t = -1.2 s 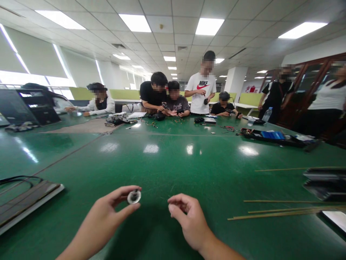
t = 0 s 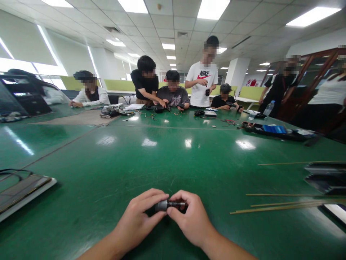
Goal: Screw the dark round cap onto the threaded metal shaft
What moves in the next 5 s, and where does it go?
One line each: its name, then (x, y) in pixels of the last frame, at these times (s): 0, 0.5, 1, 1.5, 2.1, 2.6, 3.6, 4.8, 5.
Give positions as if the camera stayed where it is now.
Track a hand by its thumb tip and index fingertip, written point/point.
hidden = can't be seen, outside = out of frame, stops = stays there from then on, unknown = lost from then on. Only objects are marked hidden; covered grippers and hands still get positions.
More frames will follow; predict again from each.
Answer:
metal shaft with grey cylindrical head: (167, 206) (166, 207) (166, 206) (165, 207) (164, 206) (164, 206) (163, 206) (161, 202) (160, 202)
left hand: (164, 210)/(170, 198) (163, 211)/(170, 200) (162, 211)/(169, 199) (162, 211)/(168, 200) (161, 211)/(168, 199) (161, 210)/(167, 199) (160, 210)/(166, 199) (157, 207)/(164, 196) (157, 206)/(163, 195)

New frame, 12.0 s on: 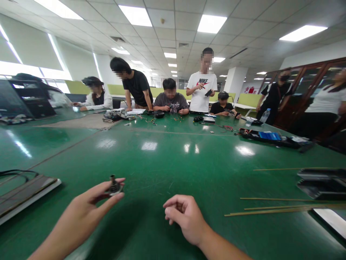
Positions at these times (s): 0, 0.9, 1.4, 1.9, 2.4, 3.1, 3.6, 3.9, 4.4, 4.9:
right hand: (165, 210)/(164, 209) (167, 216)/(164, 202) (168, 215)/(164, 208) (166, 215)/(163, 211) stops

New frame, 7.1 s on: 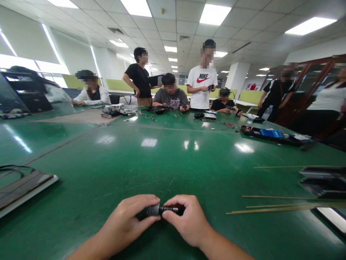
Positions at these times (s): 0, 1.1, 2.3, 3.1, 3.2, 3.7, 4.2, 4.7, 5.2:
metal coil spring: (168, 209) (167, 208) (168, 207) (168, 206) (168, 206) (169, 205) (170, 205) (172, 204) (173, 203)
right hand: (165, 212)/(164, 210) (165, 212)/(164, 210) (168, 211)/(166, 210) (168, 209)/(166, 209) (168, 209)/(166, 209) (169, 208)/(167, 210) stops

